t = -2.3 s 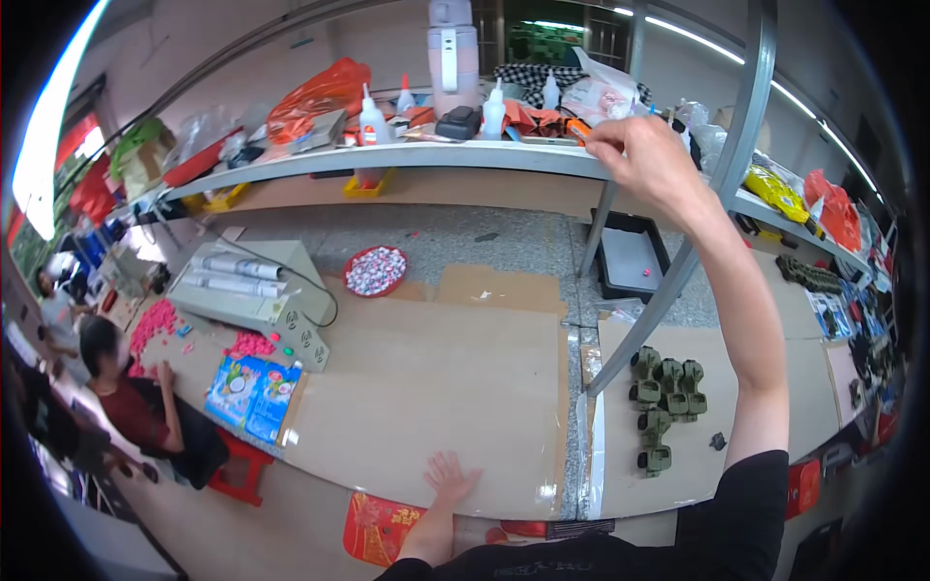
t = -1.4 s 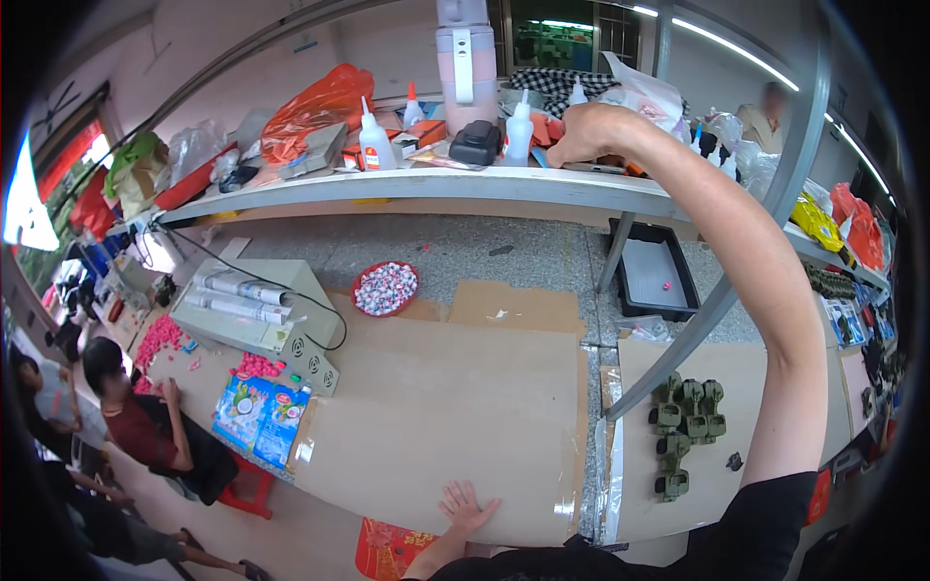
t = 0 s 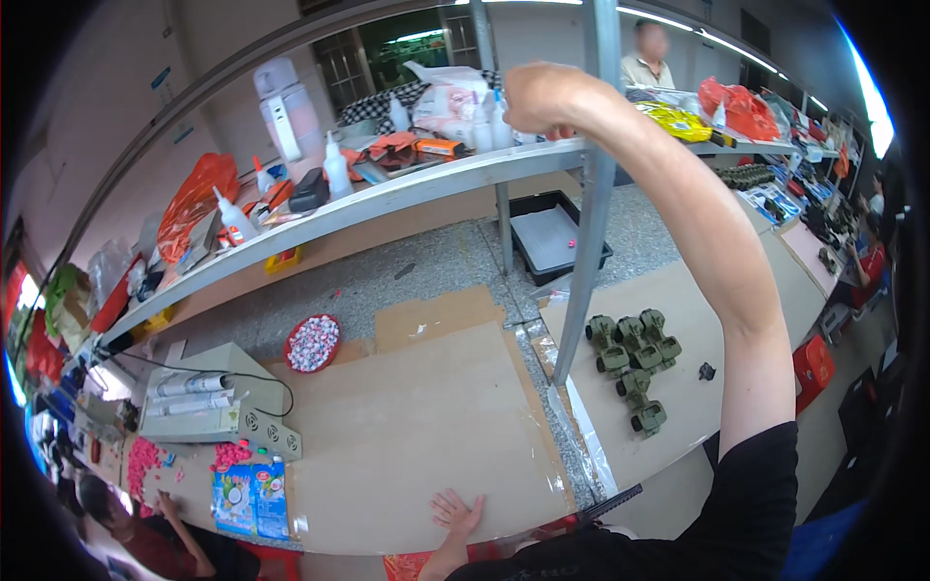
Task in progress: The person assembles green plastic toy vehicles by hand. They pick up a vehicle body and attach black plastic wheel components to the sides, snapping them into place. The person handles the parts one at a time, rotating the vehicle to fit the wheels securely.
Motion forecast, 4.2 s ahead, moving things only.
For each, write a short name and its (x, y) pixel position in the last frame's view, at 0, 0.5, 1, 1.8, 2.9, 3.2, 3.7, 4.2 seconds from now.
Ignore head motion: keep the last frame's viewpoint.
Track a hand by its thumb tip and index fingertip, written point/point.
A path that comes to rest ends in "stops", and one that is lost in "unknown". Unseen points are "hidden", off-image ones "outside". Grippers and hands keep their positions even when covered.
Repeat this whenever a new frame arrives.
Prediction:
left hand: (484, 498)/(445, 492) (477, 494)/(438, 486) (460, 493)/(431, 485) (602, 449)/(593, 429) (608, 543)/(599, 542) (646, 522)/(639, 521) (648, 503)/(640, 502) (663, 506)/(656, 505)
right hand: (517, 118)/(533, 123) (571, 493)/(561, 467) (633, 441)/(629, 422) (647, 540)/(650, 533) (717, 554)/(720, 543) (725, 555)/(727, 547) (733, 534)/(735, 527) (737, 554)/(738, 548)

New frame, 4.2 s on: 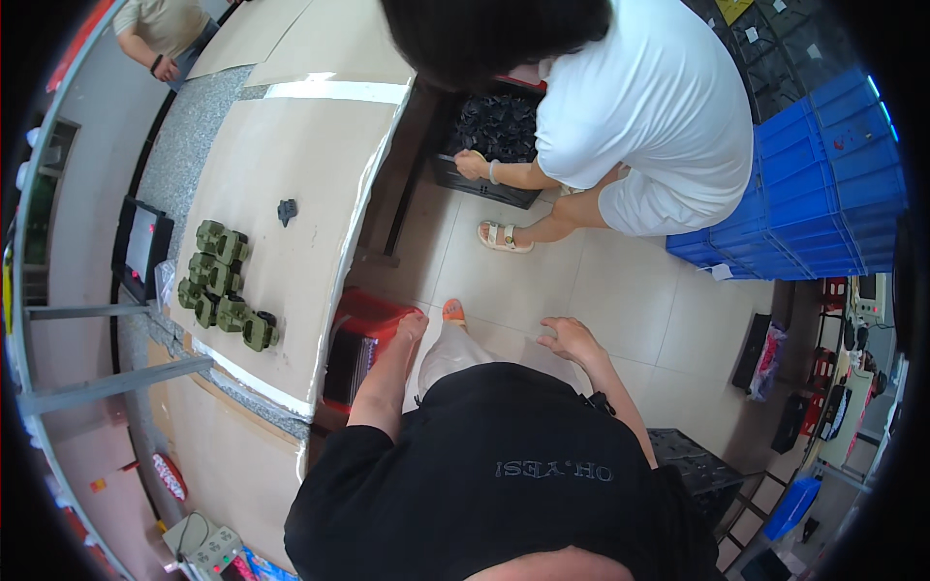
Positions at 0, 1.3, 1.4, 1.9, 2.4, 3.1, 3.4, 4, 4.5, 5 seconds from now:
left hand: (428, 319)/(425, 320) (521, 332)/(517, 330) (544, 325)/(540, 326) (622, 296)/(623, 301) (656, 218)/(652, 226) (565, 37)/(558, 39) outside outside outside outside
right hand: (541, 341)/(546, 322) (703, 278)/(701, 268) (712, 263)/(710, 255) (702, 186)/(700, 187) (675, 115)/(673, 118) (592, 30)/(589, 33) (543, 1)/(537, 5) outside outside outside

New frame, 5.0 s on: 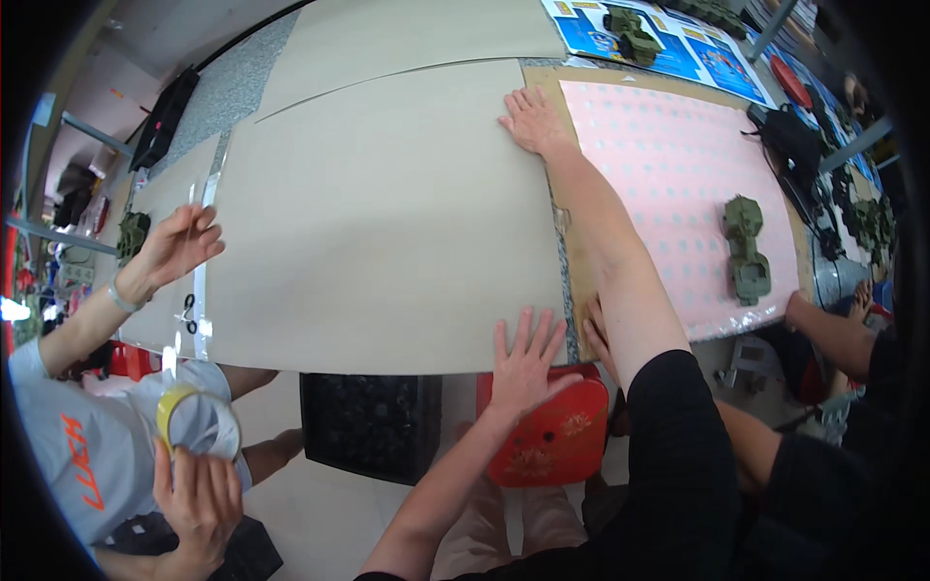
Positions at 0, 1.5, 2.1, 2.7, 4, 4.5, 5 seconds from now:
left hand: (579, 376)/(562, 321) (562, 356)/(558, 312) (563, 356)/(560, 309) (559, 362)/(557, 314) (593, 381)/(544, 350) (589, 381)/(541, 351) (598, 378)/(546, 369)
right hand: (501, 118)/(511, 96) (530, 227)/(536, 215) (558, 259)/(563, 234) (571, 206)/(574, 189) (540, 67)/(528, 60) (535, 68)/(515, 57) (529, 72)/(514, 58)

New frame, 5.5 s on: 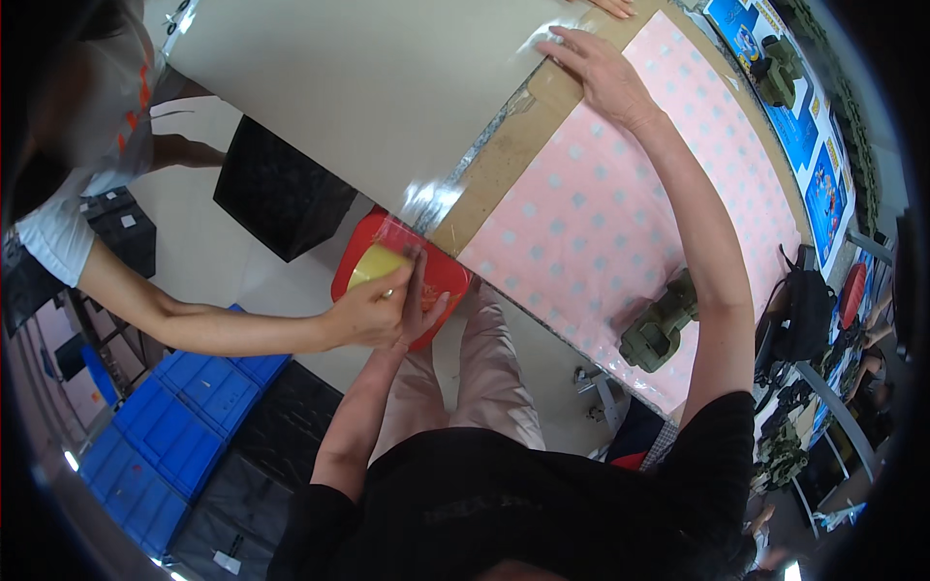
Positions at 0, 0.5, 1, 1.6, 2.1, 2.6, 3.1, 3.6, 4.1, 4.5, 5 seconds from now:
yellowish roll of clear tape: (381, 272) (381, 272) (381, 272) (381, 272) (381, 272) (400, 250) (382, 274) (394, 276) (398, 277) (371, 274) (296, 222)
left hand: (447, 294)/(422, 255) (511, 274)/(504, 229) (517, 237)/(454, 187) (494, 265)/(447, 217) (456, 325)/(442, 287) (445, 215)/(436, 176) (424, 235)/(428, 216) (423, 224)/(425, 221) (421, 226)/(423, 225) (375, 228)/(380, 227) (273, 198)/(280, 184)
right hand: (582, 61)/(551, 37) (568, 82)/(533, 55) (557, 54)/(548, 26) (543, 33)/(563, 8) (435, 185)/(462, 144) (450, 185)/(461, 149) (446, 187)/(463, 149) (447, 179)/(463, 140) (439, 182)/(461, 141) (434, 185)/(462, 141) (415, 235)/(418, 222)

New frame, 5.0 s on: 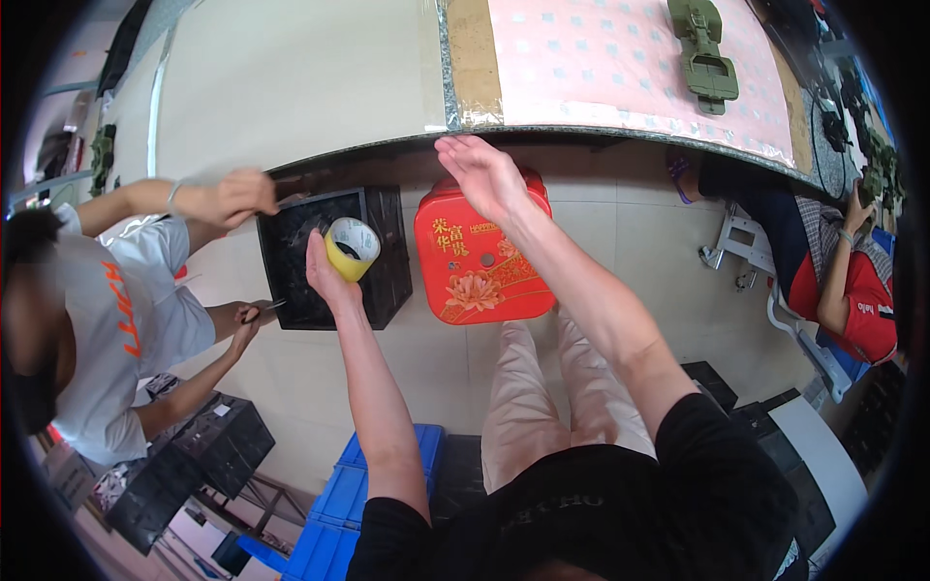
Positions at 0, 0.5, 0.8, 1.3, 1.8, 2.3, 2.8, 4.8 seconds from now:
yellowish roll of clear tape: (350, 248) (321, 249) (312, 225) (220, 164) (76, 243) stops
left hand: (314, 237)/(316, 229) (274, 244)/(280, 233) (251, 234)/(254, 222) (166, 225)/(180, 201) (279, 176)/(276, 167) outside outside (402, 355)/(401, 360)
right hand: (457, 156)/(451, 145) (486, 111)/(472, 95) (516, 144)/(504, 139) (523, 216)/(517, 202) (387, 98)/(387, 62) (406, 133)/(406, 90) (423, 153)/(422, 105) (502, 393)/(499, 395)

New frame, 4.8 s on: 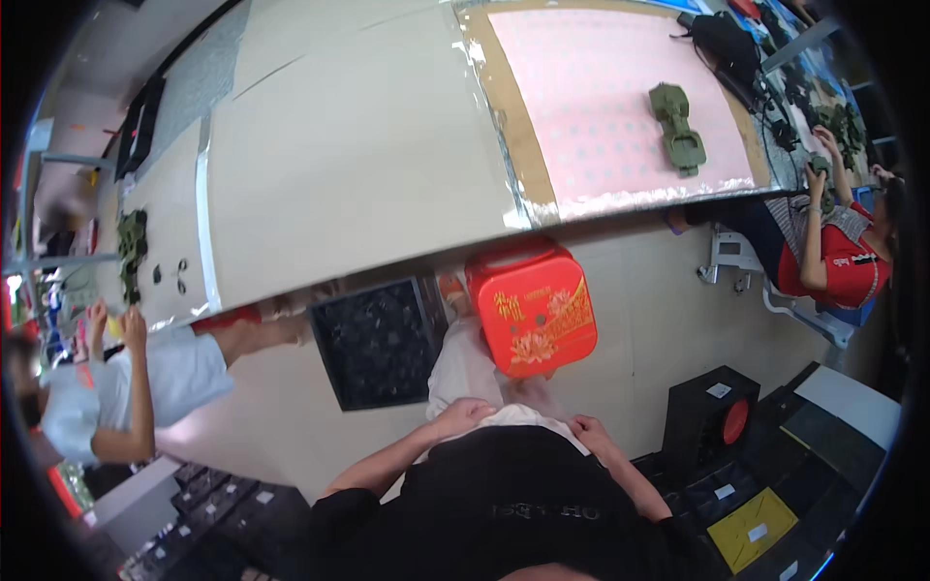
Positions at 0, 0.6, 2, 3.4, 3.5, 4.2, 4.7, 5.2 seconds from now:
left hand: (492, 408)/(488, 414) (390, 113)/(402, 116) (438, 110)/(429, 93) (268, 77)/(259, 78) (256, 84)/(247, 86) (260, 84)/(251, 85) (256, 85)/(249, 90) (252, 87)/(245, 90)
right hand: (569, 426)/(566, 428) (536, 255)/(531, 243) (458, 168)/(456, 156) (489, 197)/(478, 188) (489, 196)/(477, 186) (239, 80)/(231, 87) (260, 43)/(258, 39) (311, 67)/(315, 49)

